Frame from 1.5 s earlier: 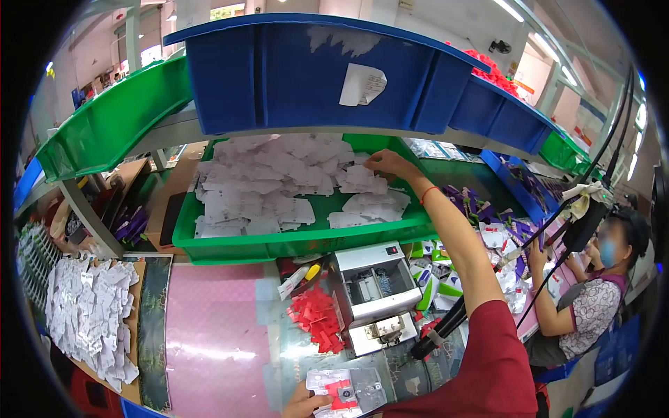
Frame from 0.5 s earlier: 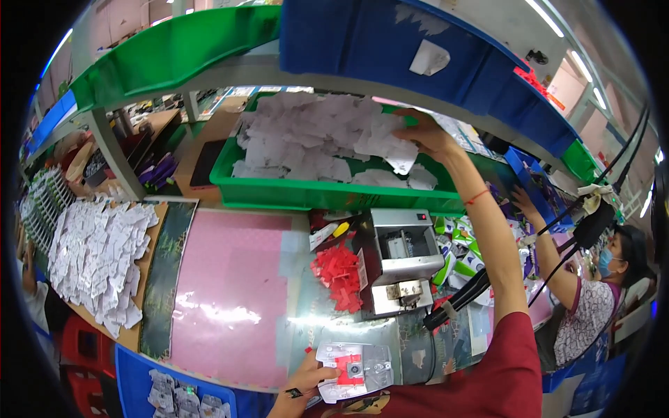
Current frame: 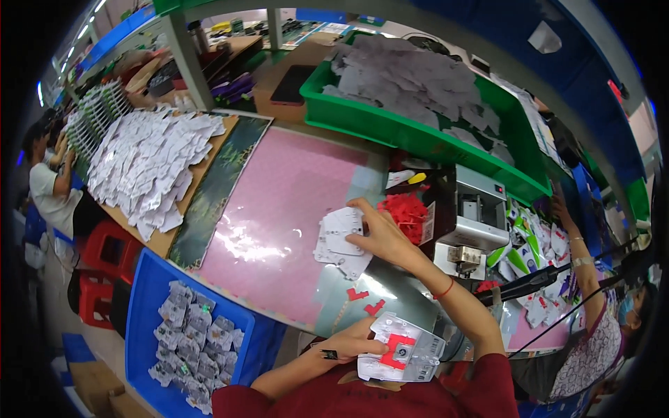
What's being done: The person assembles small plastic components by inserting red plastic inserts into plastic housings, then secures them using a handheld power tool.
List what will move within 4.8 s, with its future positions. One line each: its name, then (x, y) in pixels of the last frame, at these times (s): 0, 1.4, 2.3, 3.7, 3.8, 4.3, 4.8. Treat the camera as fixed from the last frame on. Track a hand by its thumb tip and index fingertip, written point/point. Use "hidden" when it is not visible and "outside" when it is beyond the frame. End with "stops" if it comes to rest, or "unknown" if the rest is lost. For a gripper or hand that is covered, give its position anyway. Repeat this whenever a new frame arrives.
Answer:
white plastic housing: (402, 351) (390, 314) (426, 317) (407, 323) (406, 323) (406, 317) (407, 311)
white cover plate: (345, 249) (435, 310) (453, 316) (437, 325) (436, 324) (428, 313) (424, 311)
left hand: (385, 352)/(404, 330) (388, 318)/(397, 297) (423, 320)/(432, 300) (410, 326)/(419, 308) (410, 326)/(419, 305) (409, 321)/(417, 294) (418, 319)/(416, 302)
right hand: (349, 240)/(350, 208) (457, 291)/(460, 287) (472, 317)/(471, 306) (454, 334)/(454, 318) (451, 335)/(452, 309) (422, 346)/(434, 294) (426, 332)/(442, 291)

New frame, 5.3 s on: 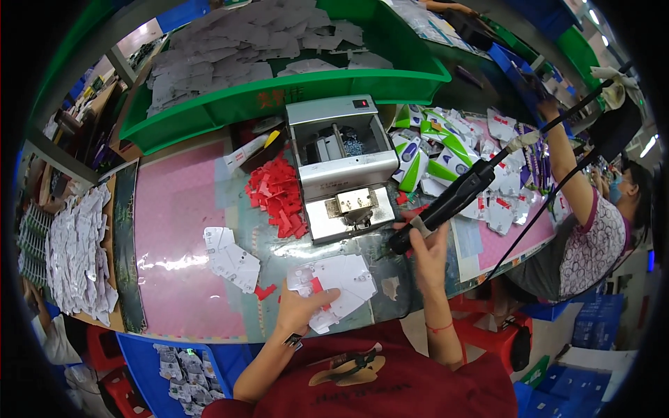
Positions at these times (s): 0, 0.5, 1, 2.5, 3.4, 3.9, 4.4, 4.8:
white plastic housing: (316, 293) (311, 287) (312, 288) (329, 291) (342, 294) (341, 290) (325, 283) (326, 281)
white cover plate: (345, 284) (336, 275) (335, 274) (353, 282) (365, 299) (361, 278) (348, 272) (349, 267)
black electric screwdriver: (447, 205) (478, 191) (449, 199) (457, 222) (404, 273) (456, 259) (438, 192) (431, 269)
left hand: (337, 293)/(327, 274) (330, 289)/(322, 272) (331, 290)/(322, 271) (346, 296)/(343, 275) (360, 303)/(361, 281) (355, 295)/(353, 277) (343, 287)/(336, 268) (344, 283)/(338, 262)
right hand: (416, 229)/(435, 205) (381, 219)/(387, 200) (360, 234)/(366, 224) (370, 228)/(375, 214) (359, 303)/(394, 231) (370, 267)/(378, 261) (362, 244)/(369, 240) (363, 316)/(370, 303)

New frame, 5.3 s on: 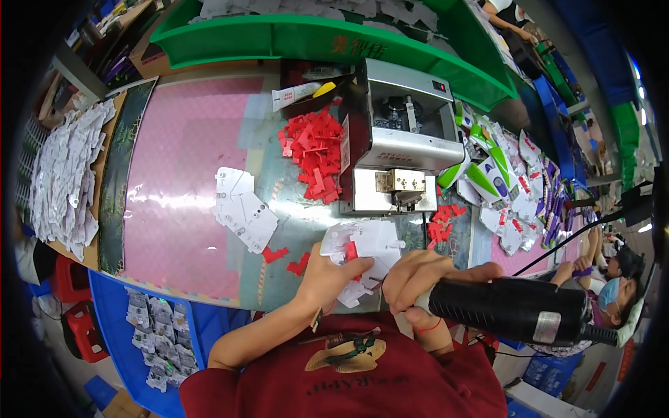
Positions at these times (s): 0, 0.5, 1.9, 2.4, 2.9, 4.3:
white plastic housing: (350, 257) (335, 269) hidden hidden hidden hidden
white plastic housing: hidden hidden hidden hidden (135, 304) (206, 257)
black electric screwdriver: (502, 308) (491, 225) (483, 210) stops
left hand: (371, 267)/(364, 241) (358, 281)/(359, 234) (359, 285)/(369, 247) (312, 298)/(325, 258) (132, 317)/(131, 306) (189, 304)/(191, 259)
right hand: (405, 324)/(414, 308) (466, 228)/(474, 211) (548, 235)/(549, 230) (528, 278)/(531, 275) (362, 263)/(346, 265) (345, 278)/(321, 278)

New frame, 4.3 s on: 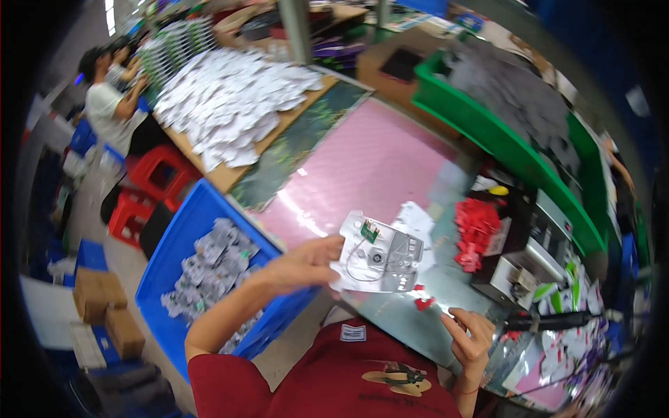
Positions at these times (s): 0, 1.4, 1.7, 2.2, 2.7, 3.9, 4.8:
white plastic housing: (378, 256) (467, 296) (462, 298) (446, 283) (445, 291) (446, 294) (371, 328)
red plastic insert: hidden hidden hidden hidden (522, 340) (461, 301) (362, 332)
left hand: (339, 281)/(358, 249) (455, 327)/(461, 310) (455, 328)/(458, 311) (438, 308)/(443, 289) (436, 317)/(434, 296) (441, 320)/(444, 309) (354, 325)/(369, 309)
right hand: (455, 326)/(447, 317) (441, 357)/(453, 356) (440, 357)/(448, 356) (514, 352)/(518, 348) (514, 351)/(520, 347) (458, 330)/(464, 316) (441, 311)/(444, 304)

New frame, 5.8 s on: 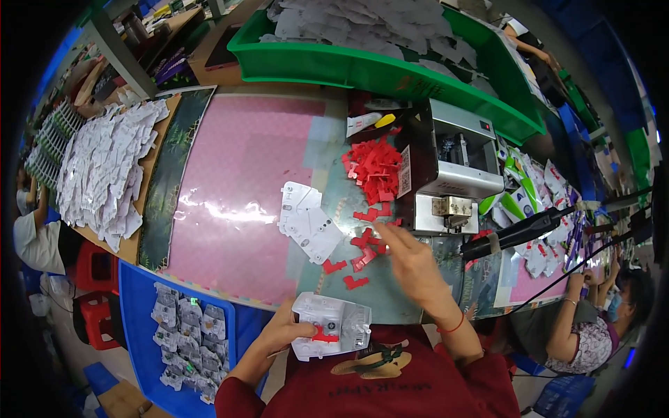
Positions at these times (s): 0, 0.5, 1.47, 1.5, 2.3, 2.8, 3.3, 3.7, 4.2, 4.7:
white plastic housing: (331, 326) (336, 321) (371, 320) (372, 320) (348, 317) (355, 283) (378, 278) (397, 282) (409, 277) (407, 275)
white cover plate: (318, 235) (318, 235) (318, 235) (318, 235) (318, 233) (396, 229) (421, 279) (436, 275) (445, 275) (438, 273)
red plastic insert: (325, 335) (329, 331) (363, 329) (364, 329) (342, 329) (348, 296) (384, 291) (400, 292) (413, 290) (411, 290)
red plastic insert: (363, 240) (363, 241) (373, 307) (373, 307) (342, 308) (346, 271) (382, 264) (398, 266) (412, 262) (409, 260)
left hand: (314, 331)/(323, 310) (318, 327)/(327, 304) (358, 324)/(370, 290) (356, 324)/(369, 290) (332, 322)/(342, 302) (337, 290)/(347, 265) (376, 281)/(387, 261) (393, 280)/(399, 262) (407, 280)/(418, 261) (407, 276)/(419, 261)
right hand: (390, 255)/(374, 232) (376, 249)/(365, 237) (370, 305)/(370, 302) (370, 304)/(369, 301) (343, 230)/(347, 221) (413, 232)/(409, 227) (442, 261)/(439, 258) (465, 255)/(456, 250) (461, 271)/(461, 263) (456, 277)/(458, 267)

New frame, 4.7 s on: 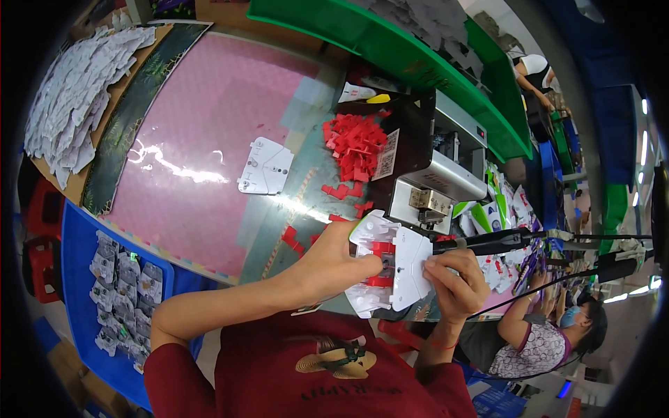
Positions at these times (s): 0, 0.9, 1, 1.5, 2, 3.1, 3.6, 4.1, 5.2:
white plastic housing: (376, 263) (373, 264) (373, 264) (346, 271) (349, 269) (334, 267) (336, 263) (340, 258) (357, 267)
white cover plate: (411, 268) (402, 266) (400, 265) (394, 271) (392, 263) (374, 272) (375, 265) (378, 255) (398, 264)
black electric screwdriver: (486, 243) (486, 243) (486, 243) (486, 243) (486, 243) (485, 240) (547, 253) (534, 238) (537, 292)
red plastic insert: (378, 281) (373, 282) (372, 283) (351, 285) (353, 278) hidden hidden hidden hidden
red plastic insert: (383, 248) (379, 250) (378, 251) (356, 257) (352, 257) hidden hidden hidden hidden
left hand: (377, 265)/(391, 251) (376, 270)/(385, 255) (377, 271)/(387, 256) (348, 272)/(360, 255) (350, 276)/(356, 240) (353, 278)/(348, 249) (355, 276)/(352, 247) (359, 267)/(354, 244) (380, 279)/(379, 253)
right hand: (424, 274)/(430, 265) (420, 280)/(423, 268) (416, 283)/(420, 270) (399, 292)/(396, 252) (370, 303)/(384, 243) (457, 245)/(478, 236) (482, 233)/(492, 221) (457, 225)/(488, 205) (445, 309)/(537, 269)

